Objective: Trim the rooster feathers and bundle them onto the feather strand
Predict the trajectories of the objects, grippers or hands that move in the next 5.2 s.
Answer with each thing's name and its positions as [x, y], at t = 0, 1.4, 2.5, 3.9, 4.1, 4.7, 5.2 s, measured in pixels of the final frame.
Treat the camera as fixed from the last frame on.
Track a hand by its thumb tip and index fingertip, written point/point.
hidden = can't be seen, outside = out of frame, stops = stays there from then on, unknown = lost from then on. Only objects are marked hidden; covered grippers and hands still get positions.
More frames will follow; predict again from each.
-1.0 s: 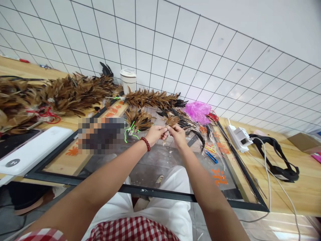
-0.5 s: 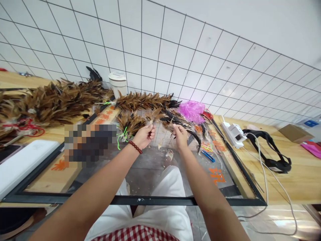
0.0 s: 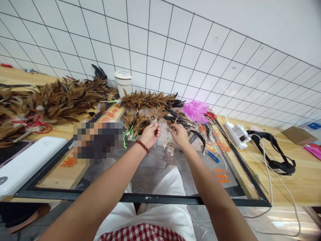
small bunch of brown rooster feathers: [157, 114] [160, 118] [170, 122] [165, 119] [170, 120] [177, 123] [160, 115]
left hand: [159, 123]/[160, 125] [162, 125]/[163, 127] [167, 129]/[166, 132] [167, 126]/[167, 129] [171, 128]/[168, 133] [175, 134]/[174, 137] [162, 124]/[162, 125]
right hand: [172, 130]/[170, 127] [169, 142]/[165, 139] [182, 128]/[180, 125] [168, 130]/[168, 128] [168, 131]/[168, 133] [170, 130]/[172, 132] [187, 128]/[185, 126]

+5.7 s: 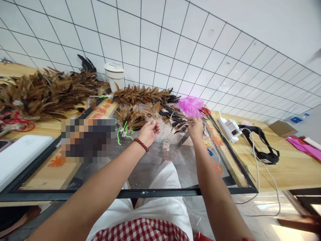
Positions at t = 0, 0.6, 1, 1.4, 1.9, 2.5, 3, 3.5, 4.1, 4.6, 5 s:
small bunch of brown rooster feathers: [154, 112] [155, 114] [157, 115] [156, 111] [149, 112] [147, 113] [150, 111] [158, 114] [148, 111] [153, 111] [157, 113]
right hand: [188, 121]/[186, 120] [169, 117]/[170, 119] [161, 120]/[162, 120] [170, 119]/[167, 118] [174, 123]/[174, 121] [174, 121]/[174, 121] [164, 126]/[168, 126] [160, 122]/[163, 123] [165, 127]/[158, 128] [167, 123]/[162, 124] [166, 119]/[162, 120]

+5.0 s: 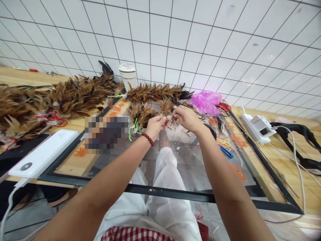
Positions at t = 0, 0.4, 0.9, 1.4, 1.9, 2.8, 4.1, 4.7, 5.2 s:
small bunch of brown rooster feathers: [166, 108] [169, 109] [169, 109] [174, 111] [169, 109] [169, 110] [180, 113] [170, 109] [171, 108]
left hand: [169, 116]/[168, 120] [171, 119]/[170, 122] [170, 118]/[168, 122] [174, 122]/[175, 125] [170, 119]/[170, 122] [170, 119]/[170, 123] [178, 123]/[178, 126] [172, 120]/[171, 123] [172, 119]/[172, 122]
right hand: [176, 115]/[172, 116] [175, 114]/[172, 115] [176, 120]/[175, 120] [173, 118]/[176, 122] [173, 119]/[172, 120] [172, 120]/[172, 119] [173, 119]/[177, 120] [171, 122]/[173, 121] [172, 118]/[172, 120]

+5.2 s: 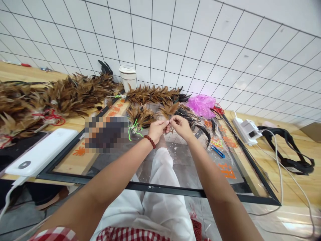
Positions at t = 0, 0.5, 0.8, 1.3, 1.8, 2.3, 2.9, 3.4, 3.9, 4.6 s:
small bunch of brown rooster feathers: [170, 111] [165, 110] [165, 110] [168, 109] [167, 124] [169, 124] [167, 127] [168, 130] [168, 133] [170, 138]
left hand: [171, 121]/[170, 124] [169, 119]/[168, 121] [170, 119]/[169, 121] [169, 119]/[168, 122] [171, 129]/[169, 131] [173, 122]/[173, 122] [171, 119]/[172, 120] [170, 118]/[169, 124] [174, 123]/[174, 129] [179, 126]/[177, 131]
right hand: [170, 120]/[170, 122] [176, 116]/[175, 118] [170, 120]/[169, 122] [176, 121]/[170, 118] [170, 127]/[166, 125] [167, 122]/[169, 128] [166, 123]/[167, 128] [172, 128]/[173, 131] [173, 124]/[167, 119] [174, 122]/[173, 124]

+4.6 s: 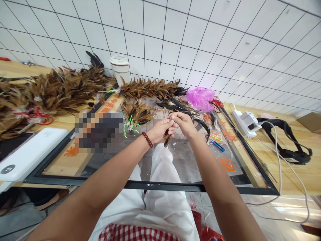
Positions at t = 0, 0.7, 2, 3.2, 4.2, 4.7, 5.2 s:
small bunch of brown rooster feathers: [168, 133] [156, 125] [162, 124] [164, 125] [165, 130] [167, 129] [164, 129]
left hand: [177, 120]/[175, 126] [157, 109]/[157, 114] [166, 112]/[166, 115] [168, 113]/[168, 115] [172, 117]/[170, 122] [174, 118]/[173, 121] [174, 118]/[170, 123]
right hand: [172, 116]/[170, 119] [170, 126]/[170, 126] [166, 118]/[167, 121] [165, 118]/[170, 115] [173, 112]/[171, 115] [171, 114]/[171, 118] [169, 112]/[168, 117]

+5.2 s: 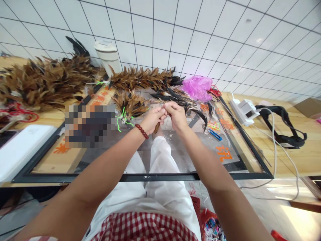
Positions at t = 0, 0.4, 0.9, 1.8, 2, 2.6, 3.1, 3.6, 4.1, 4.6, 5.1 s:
small bunch of brown rooster feathers: [159, 121] [157, 121] [157, 120] [159, 120] [164, 124] [166, 126] [164, 135] [164, 127] [164, 122] [166, 125] [164, 121]
yellow-green rubber band: [214, 125] [214, 125] [223, 109] [181, 118] [173, 117] [173, 121] [175, 130] [173, 122] [173, 117] [173, 120] [171, 115]
left hand: [168, 109]/[165, 115] [161, 108]/[161, 112] [164, 107]/[162, 113] [165, 109]/[164, 113] [173, 115]/[171, 120] [173, 123]/[171, 128] [180, 125]/[174, 131] [173, 126]/[171, 130] [172, 114]/[172, 120] [173, 121]/[173, 125] [170, 115]/[174, 117]
right hand: [163, 103]/[163, 109] [208, 114]/[208, 114] [222, 106]/[221, 107] [184, 115]/[182, 116] [176, 118]/[175, 119] [178, 119]/[172, 120] [175, 120]/[173, 122] [176, 122]/[174, 124] [175, 119]/[173, 122] [176, 120]/[173, 120] [172, 117]/[170, 115]

